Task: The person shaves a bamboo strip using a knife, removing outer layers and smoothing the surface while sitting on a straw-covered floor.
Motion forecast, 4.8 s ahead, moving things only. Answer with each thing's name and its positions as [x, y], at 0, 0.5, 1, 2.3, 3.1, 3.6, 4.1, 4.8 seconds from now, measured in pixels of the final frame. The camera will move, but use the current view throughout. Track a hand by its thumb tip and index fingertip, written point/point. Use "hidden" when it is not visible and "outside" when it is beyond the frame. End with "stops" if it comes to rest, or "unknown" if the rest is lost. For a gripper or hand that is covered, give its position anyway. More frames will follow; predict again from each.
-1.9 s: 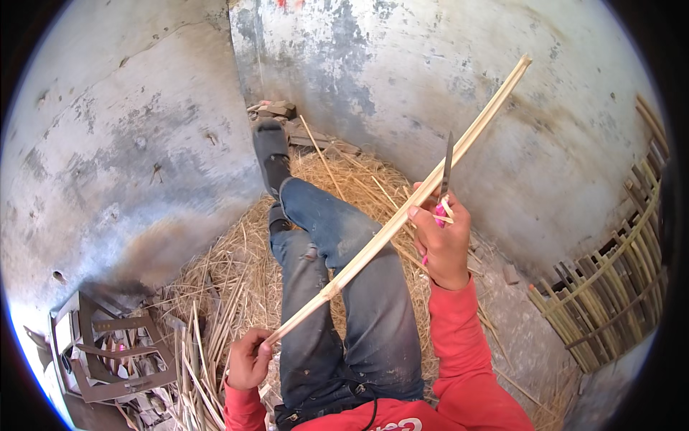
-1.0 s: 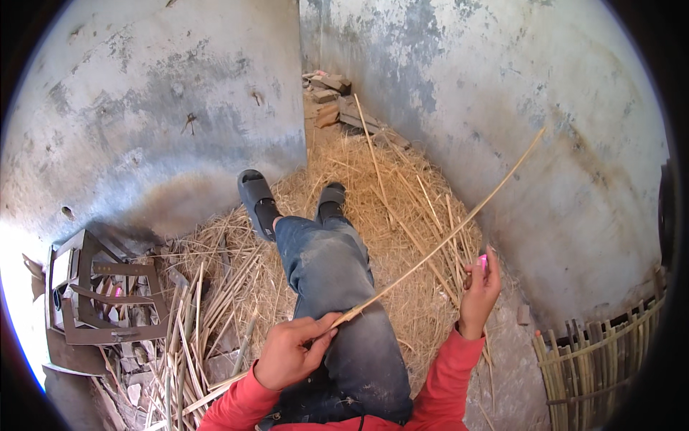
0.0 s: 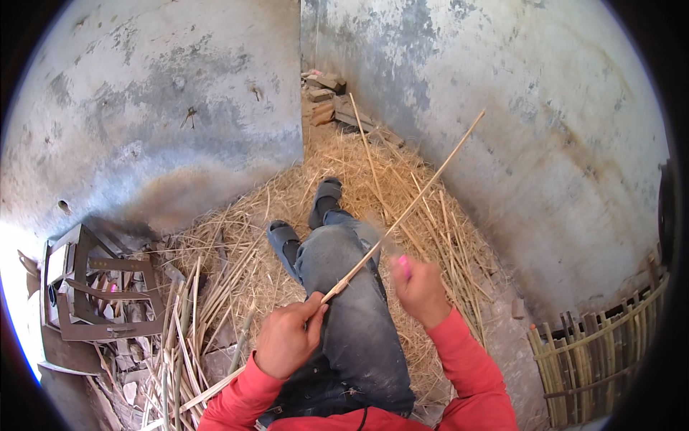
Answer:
long bamboo strip: [382, 240] [385, 238] [373, 245] [366, 257] [352, 265] [352, 268] [354, 262] [348, 274]
knife with pink handle: [396, 255] [360, 289] [417, 225] [478, 190] [496, 186] [508, 183] [497, 168] [399, 245]
left hand: [324, 311]/[322, 299] [313, 315]/[312, 301] [291, 333]/[290, 320] [239, 346]/[239, 336] [204, 353]/[206, 350] [202, 350]/[203, 345] [253, 342]/[254, 342] [289, 329]/[285, 324]
right hand: [387, 260]/[399, 276] [358, 295]/[376, 300] [400, 240]/[409, 252] [469, 193]/[468, 208] [539, 179]/[535, 196] [477, 176]/[492, 184] [477, 170]/[484, 178] [390, 258]/[401, 272]

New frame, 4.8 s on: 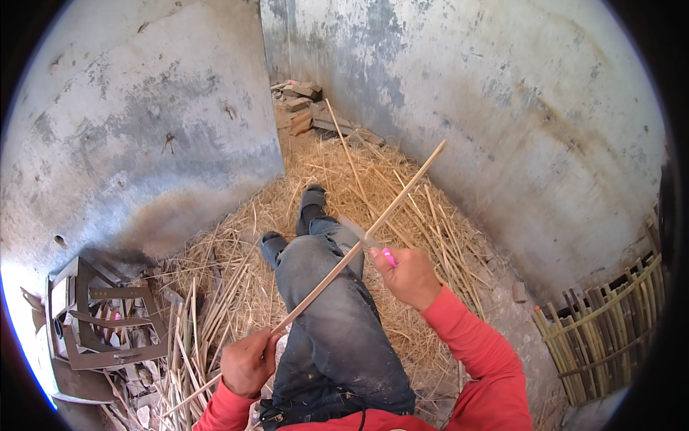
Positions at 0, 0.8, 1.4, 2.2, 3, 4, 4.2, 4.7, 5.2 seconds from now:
knife with pink handle: [376, 246] [585, 243] [463, 268] [355, 276] [408, 225] [384, 245] [524, 180] [463, 185] [464, 176]
left hand: [277, 338]/[272, 333] [249, 356]/[248, 352] [246, 352]/[244, 353] [271, 346]/[268, 345] [264, 350]/[259, 345] [239, 350]/[236, 352] [218, 357]/[219, 357] [219, 359]/[220, 355] [216, 358]/[217, 349]
right hand: [367, 260]/[382, 271] [542, 239]/[558, 220] unknown

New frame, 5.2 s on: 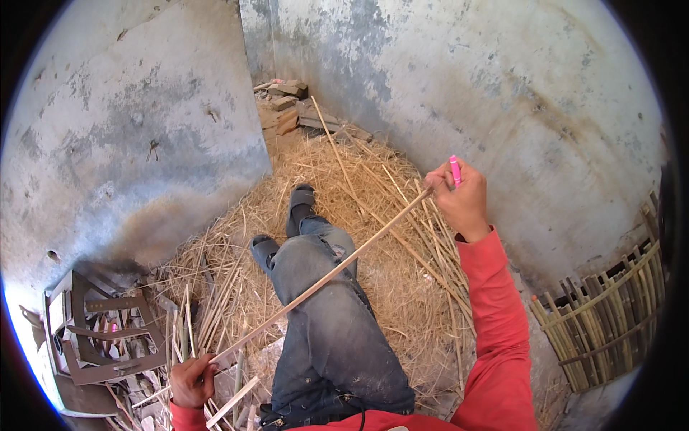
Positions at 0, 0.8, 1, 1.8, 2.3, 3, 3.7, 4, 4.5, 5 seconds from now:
long bamboo strip: [312, 290] [344, 286] [342, 289] [327, 294] [327, 291] [322, 294] [324, 292] [314, 295] stops
knife with pink handle: [455, 170] [364, 286] [361, 286] [416, 202] [448, 176] [479, 176] [429, 194] [439, 195] [447, 194] [423, 220]
left hand: [212, 366]/[212, 357] [293, 344]/[294, 329] [299, 340]/[302, 324] [261, 361]/[258, 351] [254, 361]/[251, 353] [234, 366]/[234, 360] [239, 365]/[237, 359] [216, 369]/[204, 360] [184, 376]/[173, 381] [191, 375]/[177, 385]
right hand: [434, 174]/[444, 177] [358, 294]/[380, 297] [354, 296]/[379, 296] [411, 208]/[424, 215] [444, 178]/[454, 189] [449, 185]/[467, 196] [433, 193]/[426, 216] [445, 188]/[445, 208] [448, 189]/[450, 210] [434, 211]/[432, 227]

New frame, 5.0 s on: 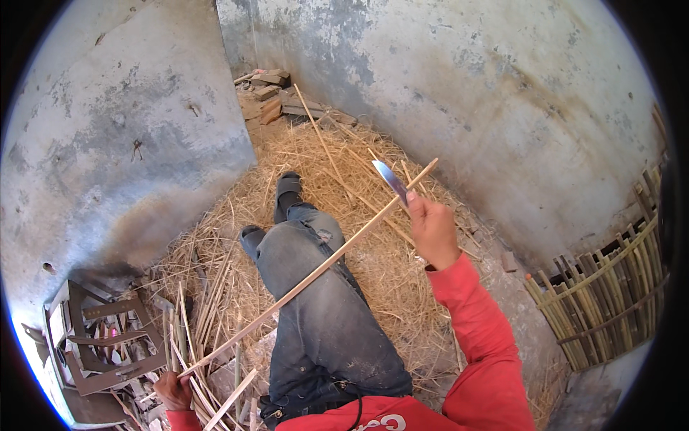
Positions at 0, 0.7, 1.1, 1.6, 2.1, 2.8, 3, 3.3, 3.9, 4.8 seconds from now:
long bamboo strip: [307, 281] [318, 270] [328, 261] [330, 256] [337, 248] [336, 251] [338, 256] [334, 243] [330, 256] [330, 256]
knife with pink handle: [407, 199] [398, 199] [413, 191] [385, 227] [338, 267] [364, 240] [348, 250] [317, 296] [459, 169] [364, 232]
left hand: [189, 372]/[177, 383] [204, 356]/[190, 368] [227, 345]/[211, 358] [248, 329]/[236, 342] [258, 319]/[247, 333] [275, 311]/[264, 318] [274, 310]/[262, 315] [279, 311]/[269, 317] [239, 331]/[232, 325] [239, 333]/[235, 323]
right hand: [418, 189]/[417, 206] [406, 201]/[402, 220] [405, 205]/[402, 226] [391, 230]/[387, 246] [364, 245]/[365, 266] [361, 249]/[360, 275] [335, 263]/[346, 274] [315, 305]/[328, 303] [462, 164]/[456, 186] [377, 230]/[380, 253]

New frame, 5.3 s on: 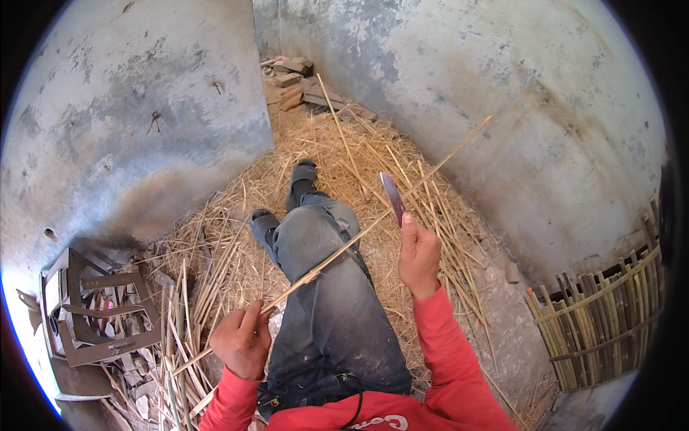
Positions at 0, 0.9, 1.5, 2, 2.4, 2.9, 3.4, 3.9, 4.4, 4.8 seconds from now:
long bamboo strip: [347, 246] [356, 248] [355, 239] [352, 240] [352, 237] [349, 247] [348, 252] [352, 246] [356, 247] [360, 241]
knife with pink handle: [402, 218] [390, 239] [416, 231] [380, 255] [344, 270] [452, 176] [427, 191] [393, 212] [362, 237] [367, 239]
left hand: [263, 315]/[259, 305] [289, 299]/[282, 291] [288, 297]/[282, 296] [287, 300]/[279, 301] [281, 307]/[270, 319] [252, 326]/[239, 341] [251, 322]/[237, 337] [272, 313]/[258, 328] [291, 304]/[275, 316] [295, 301]/[278, 317]
right hand: [394, 228]/[392, 248] [373, 249]/[374, 259] [387, 253]/[395, 261] [359, 272]/[369, 256] [335, 286]/[342, 283] [458, 178]/[450, 173] [432, 195]/[435, 177] [398, 223]/[400, 202] [379, 243]/[381, 222] [367, 253]/[369, 231]

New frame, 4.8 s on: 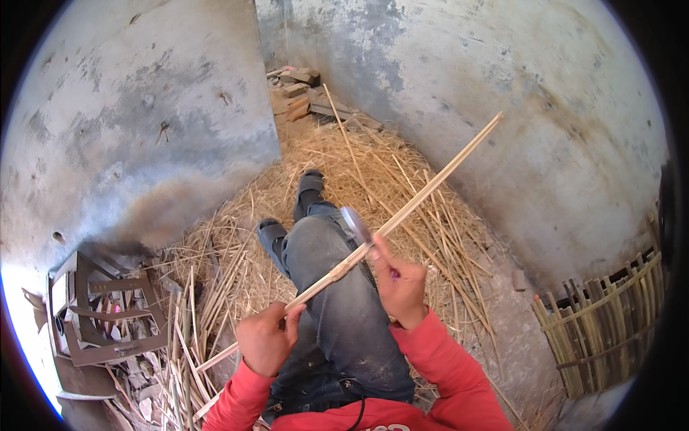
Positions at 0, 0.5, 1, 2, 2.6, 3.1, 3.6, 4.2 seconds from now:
long bamboo strip: [364, 249] [367, 245] [370, 245] [339, 278] [332, 276] [331, 274] [334, 272] [339, 270]
knife with pink handle: [370, 247] [372, 249] [347, 265] [478, 191] [455, 209] [454, 214] [434, 222] [406, 246]
left hand: [299, 306]/[282, 322] [303, 305]/[285, 321] [300, 307]/[284, 322] [194, 346]/[184, 353] [197, 346]/[192, 356] [199, 341]/[199, 352] [201, 345]/[198, 355] [206, 348]/[205, 359]
right hand: [370, 260]/[372, 239] [362, 267]/[368, 233] [348, 279]/[345, 245] [479, 192]/[482, 174] [457, 216]/[461, 195] [459, 221]/[464, 200] [445, 223]/[446, 205] [419, 244]/[422, 222]

